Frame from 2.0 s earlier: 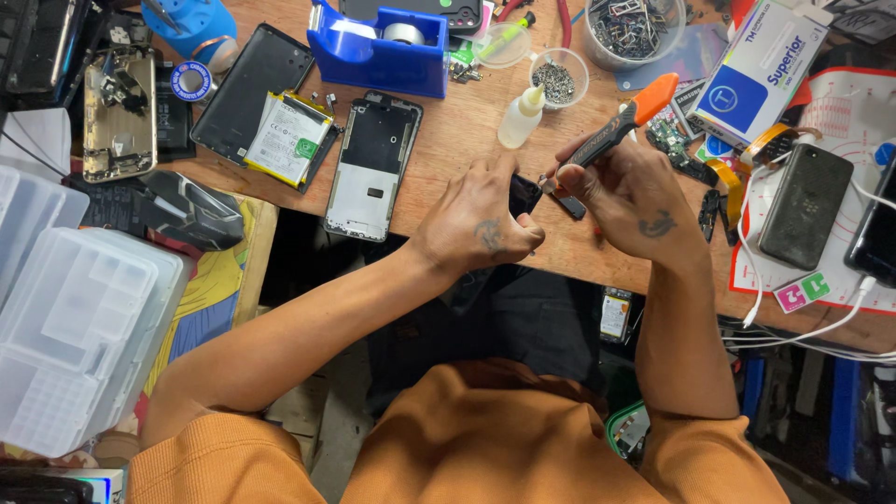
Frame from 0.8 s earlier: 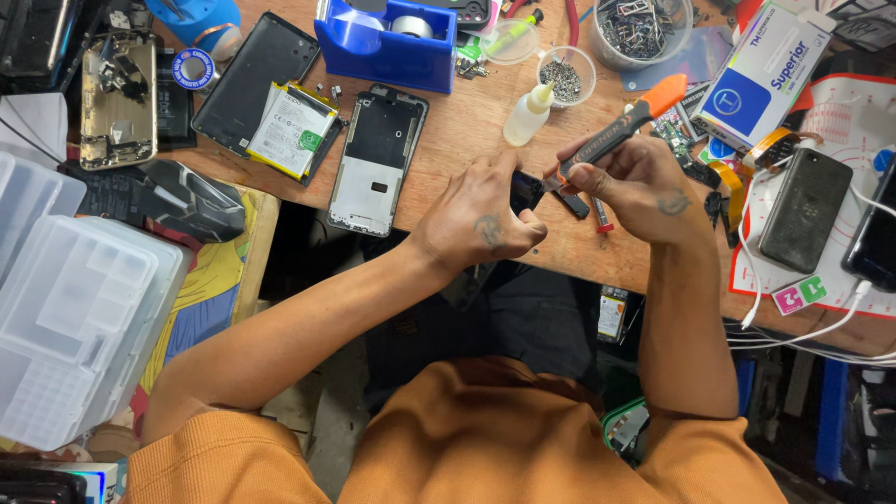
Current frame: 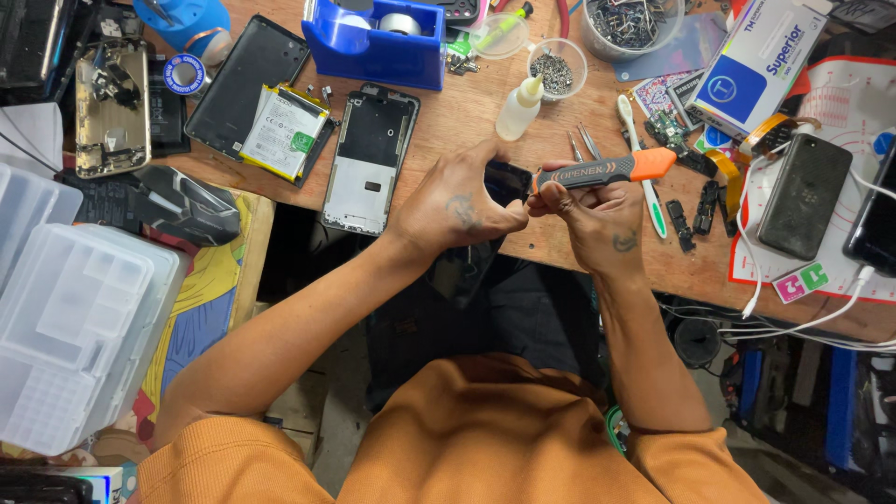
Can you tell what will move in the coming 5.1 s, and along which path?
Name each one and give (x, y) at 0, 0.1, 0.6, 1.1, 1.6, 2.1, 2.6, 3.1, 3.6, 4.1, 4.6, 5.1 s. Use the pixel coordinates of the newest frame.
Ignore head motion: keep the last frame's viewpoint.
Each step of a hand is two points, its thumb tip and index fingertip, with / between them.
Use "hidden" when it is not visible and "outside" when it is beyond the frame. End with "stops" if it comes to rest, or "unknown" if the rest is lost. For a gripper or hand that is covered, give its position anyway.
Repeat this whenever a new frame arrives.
black smartphone screen and frame assembly: (497, 199) (498, 200) (506, 189) (498, 189) (484, 230) (456, 212) (471, 198) (483, 193) (484, 193) (483, 192) stops
orange and black opener pry tool: (605, 171) (604, 170) (595, 182) (580, 191) (569, 164) (484, 108) (494, 83) (505, 75) (506, 74) (504, 73) (504, 72) (495, 67)
small squeeze bottle with needle tip: (518, 111) (518, 111) (518, 111) (518, 111) (518, 111) (518, 111) (575, 160) (575, 186) (575, 188) (581, 194) (587, 202) (596, 214)
left hand: (525, 208)/(503, 160) (529, 212)/(501, 157) (525, 206)/(499, 164) (515, 208)/(488, 174) (492, 170)/(482, 168) (412, 157)/(419, 160) (421, 144)/(431, 151) (432, 134)/(443, 143) (433, 135)/(444, 142) (431, 133)/(444, 143) (431, 131)/(444, 143) (423, 129)/(437, 139)
right hand: (550, 185)/(550, 166) (550, 184)/(549, 167) (545, 197)/(542, 174) (526, 208)/(525, 176) (528, 185)/(527, 174) (553, 137)/(579, 81) (552, 182)/(567, 126) (555, 208)/(557, 152) (554, 210)/(553, 155) (560, 218)/(561, 161) (568, 223)/(565, 164) (578, 232)/(576, 178)

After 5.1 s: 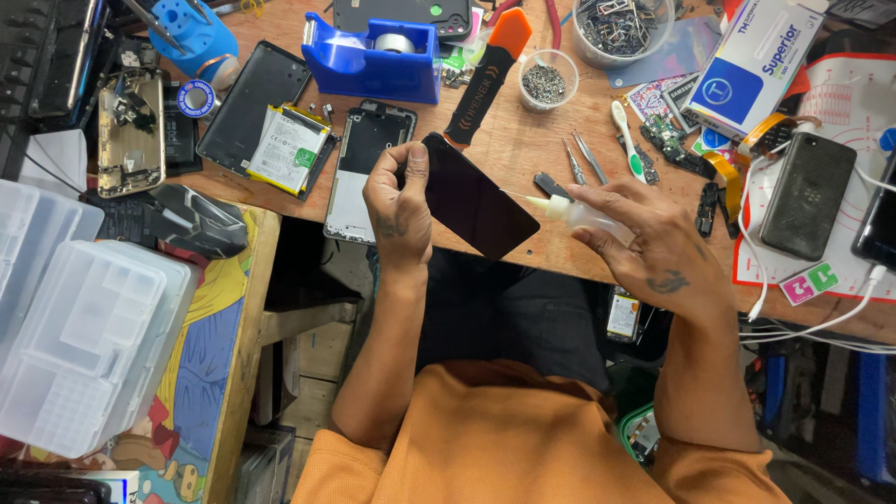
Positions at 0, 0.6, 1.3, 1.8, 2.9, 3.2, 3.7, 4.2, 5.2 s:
black smartphone screen and frame assembly: (476, 197) (472, 192) (479, 177) (495, 181) (503, 175) (502, 176) (500, 176) (503, 182) (503, 169)
orange and black opener pry tool: (486, 81) (487, 74) (575, 102) (612, 179) (601, 195) (594, 194) (596, 194) (600, 196) (607, 228)
small squeeze bottle with needle tip: (588, 218) (600, 154) (541, 142) stops
left hand: (419, 144)/(434, 152) (417, 133)/(430, 147) (464, 120)/(457, 119) (539, 184)/(505, 124) (527, 196)/(511, 132) (526, 195)/(508, 132) (526, 198)/(507, 136) (538, 207)/(508, 140) (504, 202)/(492, 113)
right hand: (575, 237)/(570, 184) (583, 162)/(612, 122) (610, 132)/(668, 81) (617, 173)/(617, 160) (618, 186)/(620, 187) (615, 188)/(611, 188) (605, 194)/(612, 189) (605, 202)/(621, 184) (620, 234)/(639, 227)

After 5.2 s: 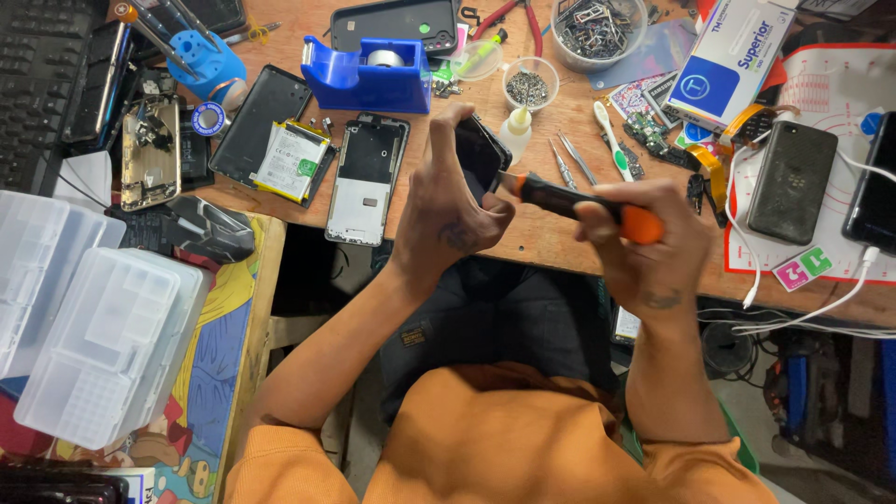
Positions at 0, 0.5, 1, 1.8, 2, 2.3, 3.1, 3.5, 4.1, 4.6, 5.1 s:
black smartphone screen and frame assembly: (480, 157) (508, 186) (513, 187) (520, 188) (522, 189) (523, 189) (524, 191) (523, 192) (500, 181) (494, 176) (508, 173)
orange and black opener pry tool: (581, 206) (583, 176) (582, 173) stops
small squeeze bottle with needle tip: (514, 133) (514, 133) (519, 131) (620, 116) (620, 116) (618, 115) (618, 117) (619, 116) (527, 125) (518, 121) (518, 121)
left hand: (484, 188)/(465, 106) (492, 222)/(516, 127) (503, 232)/(519, 104) (507, 227)/(522, 115) (511, 229)/(524, 116) (512, 229)/(526, 118) (512, 233)/(524, 128) (511, 233)/(522, 131) (493, 221)/(502, 119) (490, 219)/(493, 120) (517, 206)/(499, 113)
right hand: (592, 210)/(609, 202) (589, 174)/(604, 172) (525, 147)/(539, 107) (620, 135)/(611, 104) (624, 140)/(607, 107) (633, 137)/(605, 108) (634, 130)/(607, 108) (625, 135)/(612, 102) (509, 143)/(526, 107) (529, 201)/(551, 134) (521, 203)/(523, 137)

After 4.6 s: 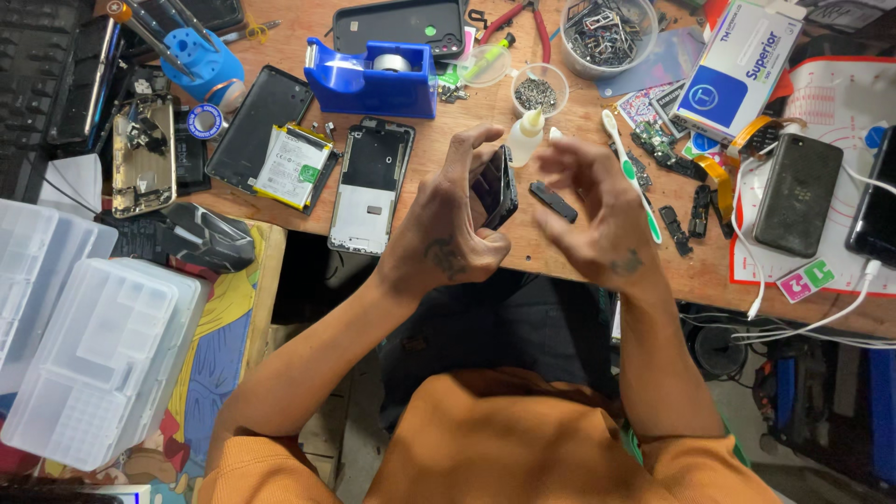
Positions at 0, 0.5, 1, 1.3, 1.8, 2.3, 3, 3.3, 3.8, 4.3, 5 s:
left hand: (490, 231)/(494, 130) (518, 219)/(500, 124) (510, 201)/(483, 117) (510, 206)/(495, 108) (517, 176)/(474, 114) (486, 178)/(469, 124) (489, 167)/(466, 136) (492, 164)/(471, 133) (494, 200)/(494, 154) (503, 208)/(505, 176) (505, 203)/(513, 175)
right hand: (528, 212)/(551, 145) (520, 215)/(524, 149) (507, 215)/(542, 145) (495, 208)/(541, 146) (480, 225)/(519, 153) (476, 242)/(500, 154) (473, 246)/(499, 157) (472, 248)/(500, 161) (465, 238)/(502, 159) (460, 252)/(511, 166) (463, 240)/(512, 167)

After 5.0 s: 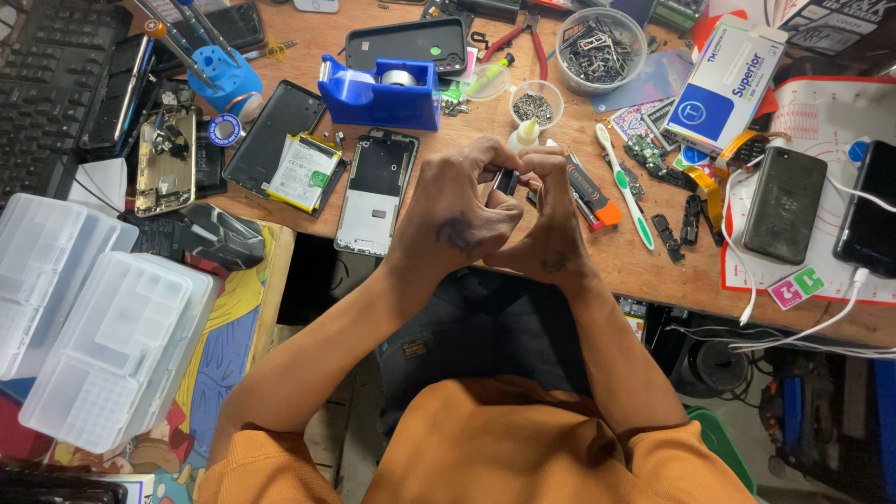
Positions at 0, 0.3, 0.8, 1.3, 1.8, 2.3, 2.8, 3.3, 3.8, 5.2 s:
black smartphone screen and frame assembly: (504, 185) (505, 185) (517, 180) (513, 197) (517, 187) (502, 187) (491, 191) (496, 195) (499, 197) (456, 212)
left hand: (507, 201)/(515, 175) (511, 204)/(521, 184) (515, 202)/(538, 159) (506, 179)/(544, 150) (529, 178)/(540, 109) (494, 240)/(503, 139) (483, 238)/(483, 149) (496, 242)/(486, 157) (491, 240)/(487, 157) (409, 190)/(428, 153)
right hand: (468, 241)/(515, 170) (471, 242)/(520, 168) (477, 239)/(523, 161) (476, 238)/(520, 160) (489, 231)/(520, 147) (490, 235)/(503, 149) (481, 236)/(491, 150) (490, 238)/(509, 157) (498, 242)/(509, 155) (507, 204)/(502, 180)

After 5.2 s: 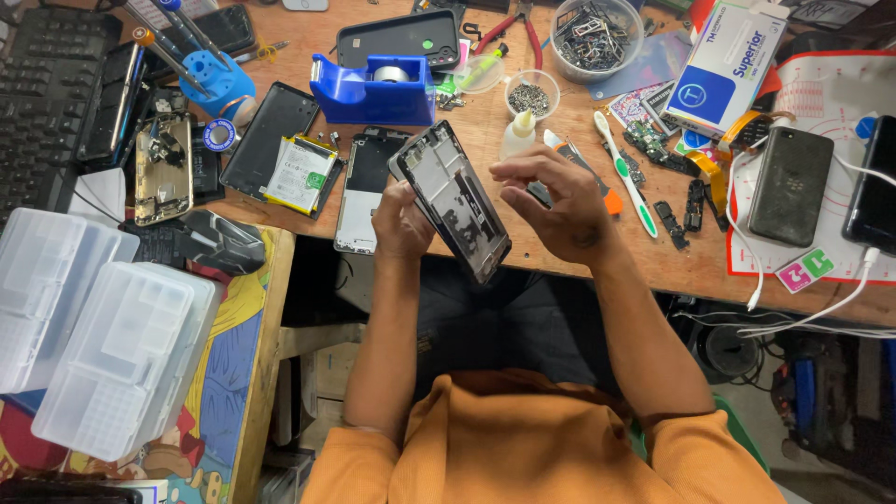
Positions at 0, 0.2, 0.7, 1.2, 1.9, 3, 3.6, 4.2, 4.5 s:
black smartphone screen and frame assembly: (454, 204) (454, 211) (457, 212) (449, 204) (451, 207) (454, 192) (479, 192) (456, 180) (442, 167)
left hand: (405, 184)/(423, 145) (410, 178)/(450, 161) (412, 167)/(457, 168) (404, 160)/(447, 163) (407, 158)/(450, 165) (412, 152)/(446, 154) (477, 169)/(479, 138) (455, 167)/(430, 140) (451, 151)/(405, 152)
right hand: (504, 194)/(498, 170) (479, 200)/(474, 164) (476, 188)/(480, 184) (487, 208)/(494, 201) (514, 227)/(518, 219) (495, 201)/(497, 195) (469, 244)/(470, 177) (503, 183)/(521, 133) (492, 159)/(517, 109)

